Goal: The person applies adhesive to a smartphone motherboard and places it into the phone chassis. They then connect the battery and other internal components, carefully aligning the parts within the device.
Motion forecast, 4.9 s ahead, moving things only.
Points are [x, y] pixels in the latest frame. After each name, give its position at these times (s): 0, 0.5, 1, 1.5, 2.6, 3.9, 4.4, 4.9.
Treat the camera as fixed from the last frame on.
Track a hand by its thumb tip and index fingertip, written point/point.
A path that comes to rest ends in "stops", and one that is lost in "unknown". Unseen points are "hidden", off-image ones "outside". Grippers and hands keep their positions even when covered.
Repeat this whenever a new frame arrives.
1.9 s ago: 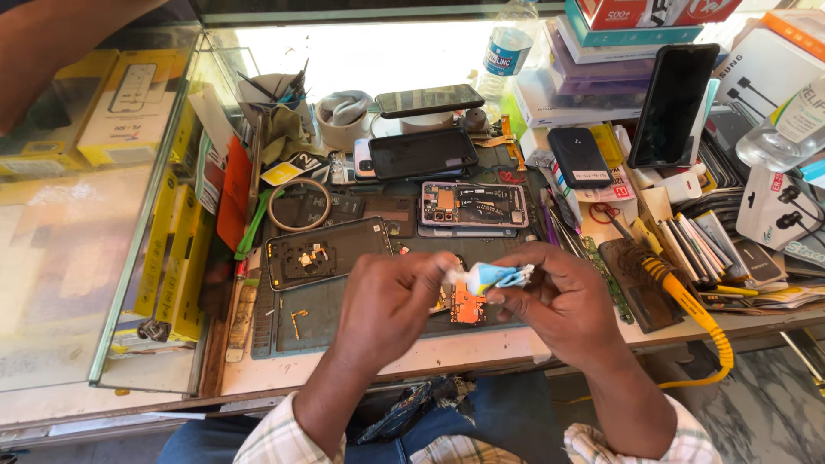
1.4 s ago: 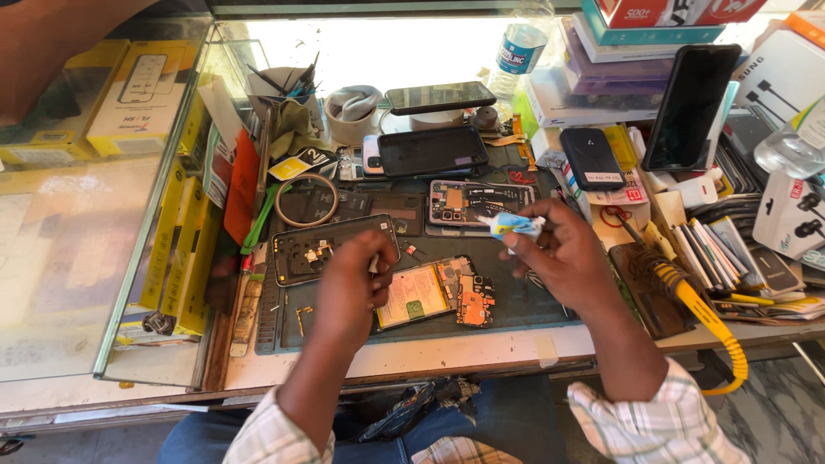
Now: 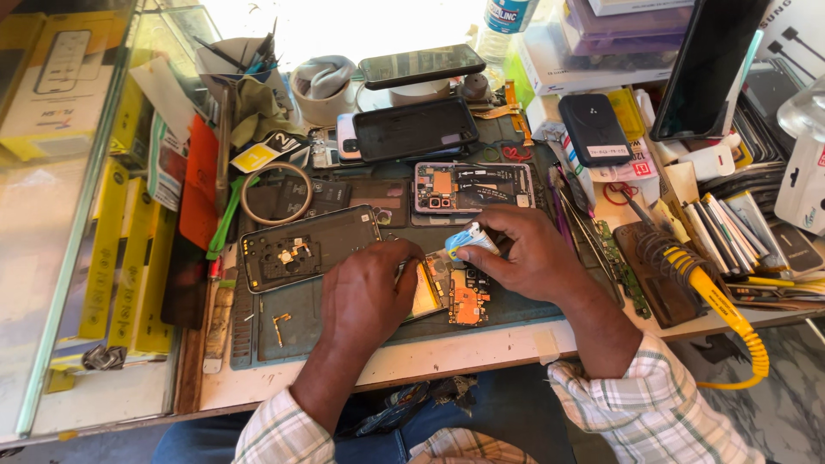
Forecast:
blue and white glue tube: [469, 241] [466, 245] [465, 250] [465, 251] [463, 252] [561, 218] [522, 344] [494, 371]
small glue cap with pin: hidden hidden hidden hidden hidden hidden [400, 313] [416, 337]
left hand: [413, 262]/[416, 254] [415, 263]/[418, 255] [413, 265]/[415, 256] [414, 265]/[415, 257] [414, 266]/[415, 257] [364, 265]/[393, 222] [404, 305]/[410, 296] [429, 330]/[434, 329]
right hand: [461, 252]/[469, 238] [457, 259]/[471, 240] [455, 263]/[467, 240] [456, 265]/[469, 246] [454, 267]/[461, 246] [556, 228]/[570, 211] [510, 366]/[531, 335] [486, 389]/[503, 365]

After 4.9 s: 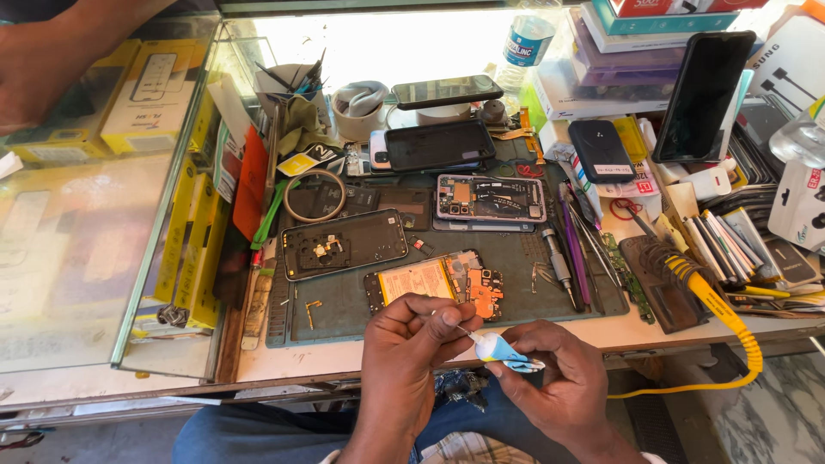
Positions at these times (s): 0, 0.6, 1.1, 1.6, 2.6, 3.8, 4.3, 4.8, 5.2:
blue and white glue tube: [505, 353] [505, 353] [501, 357] [504, 356] [506, 354] [560, 167] [550, 159] stops
small glue cap with pin: [437, 316] [439, 317] [439, 317] [444, 319] [465, 329] hidden [525, 150] stops
left hand: [449, 308]/[452, 310] [453, 313]/[453, 312] [450, 312]/[453, 311] [455, 311]/[456, 312] [485, 329]/[487, 310] [395, 295]/[394, 299] [432, 305]/[410, 291] [444, 317]/[416, 274] [442, 316]/[413, 267]
right hand: [498, 370]/[514, 348] [498, 368]/[518, 346] [497, 365]/[515, 348] [502, 364]/[520, 346] [503, 364]/[520, 346] [558, 176]/[576, 160] [529, 208]/[524, 196] [583, 257]/[578, 241] [604, 239]/[605, 228]

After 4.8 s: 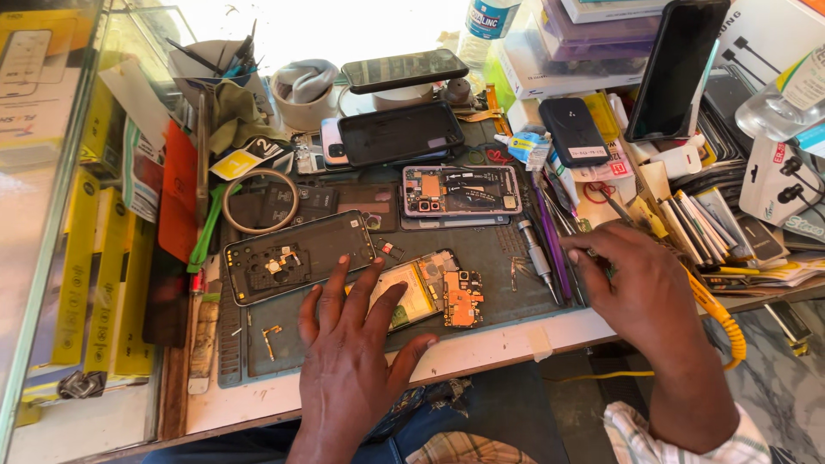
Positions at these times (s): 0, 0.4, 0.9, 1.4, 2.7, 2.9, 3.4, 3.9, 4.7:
thin metal blade tool: hidden hidden hidden [557, 212] [509, 253] [508, 251] [508, 254] [509, 257] [506, 282]
left hand: [429, 336]/[394, 289] [426, 334]/[390, 281] [423, 332]/[386, 278] [423, 331]/[386, 275] [444, 335]/[401, 273] [443, 333]/[400, 271] [442, 332]/[400, 272] [442, 331]/[401, 268] [442, 333]/[409, 274]
right hand: [573, 257]/[566, 240] [591, 234]/[591, 222] [570, 230]/[580, 225] [565, 231]/[583, 222] [461, 268]/[460, 260] [459, 268]/[460, 259] [461, 268]/[462, 259] [463, 269]/[463, 260] [451, 281]/[460, 270]

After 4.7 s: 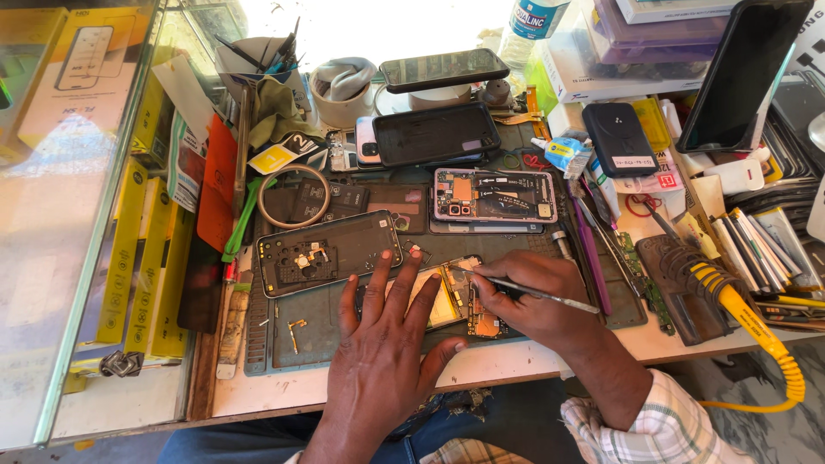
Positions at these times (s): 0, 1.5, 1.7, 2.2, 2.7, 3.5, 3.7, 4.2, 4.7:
thin metal blade tool: [531, 291] [525, 312] [525, 315] [559, 283] [567, 224] [577, 266] [549, 224] [518, 232] [517, 232]
right hand: [473, 286]/[483, 275] [471, 298]/[478, 283] [472, 300]/[477, 281] [518, 243]/[519, 229] [516, 246]/[507, 243] [534, 291]/[524, 287] [512, 249]/[511, 240] [472, 261]/[471, 259] [470, 263]/[471, 258]

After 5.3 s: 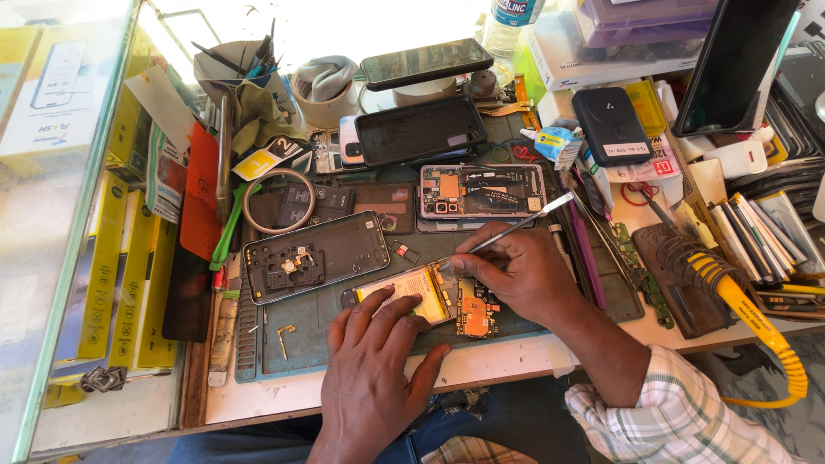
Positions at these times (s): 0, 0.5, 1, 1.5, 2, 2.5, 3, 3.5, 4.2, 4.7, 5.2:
thin metal blade tool: [508, 231] [508, 231] [509, 232] [511, 240] [510, 246] [510, 247] [511, 251] [511, 251] [594, 214] hidden hidden
left hand: [441, 351]/[420, 327] [441, 352]/[420, 326] [440, 350]/[418, 327] [441, 351]/[419, 320] [457, 361]/[425, 302] [464, 366]/[432, 296] [463, 365]/[429, 298] [464, 366]/[431, 301] [444, 349]/[421, 297] [426, 339]/[403, 292] [422, 340]/[397, 292]
right hand: [459, 264]/[462, 258] [458, 263]/[462, 259] [458, 264]/[462, 260] [462, 261]/[467, 256] [458, 263]/[465, 260] [455, 264]/[464, 261] [456, 266]/[466, 262] [456, 264]/[465, 261] [588, 239]/[620, 259] [530, 298]/[547, 252] [481, 345]/[473, 270]

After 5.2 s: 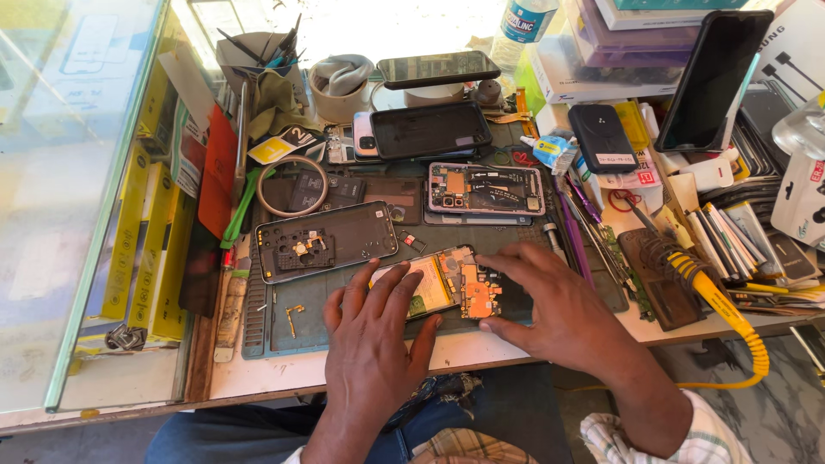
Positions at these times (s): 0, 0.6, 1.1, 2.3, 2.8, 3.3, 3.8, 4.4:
copper-shielded phone motherboard: [481, 291] [469, 278] [466, 274] [464, 272] [464, 272] [462, 272] [463, 279] [465, 282]
left hand: [431, 319]/[410, 272] [431, 322]/[420, 288] [433, 327]/[430, 314] [433, 326]/[429, 312] [432, 327]/[429, 313] [434, 326]/[428, 311] [461, 340]/[441, 288] [467, 346]/[448, 288]
right hand: [485, 326]/[481, 256] [483, 308]/[465, 245] [484, 306]/[462, 239] [482, 304]/[453, 226] [483, 304]/[456, 229] [479, 307]/[457, 235] [483, 312]/[455, 260] [480, 316]/[456, 264]

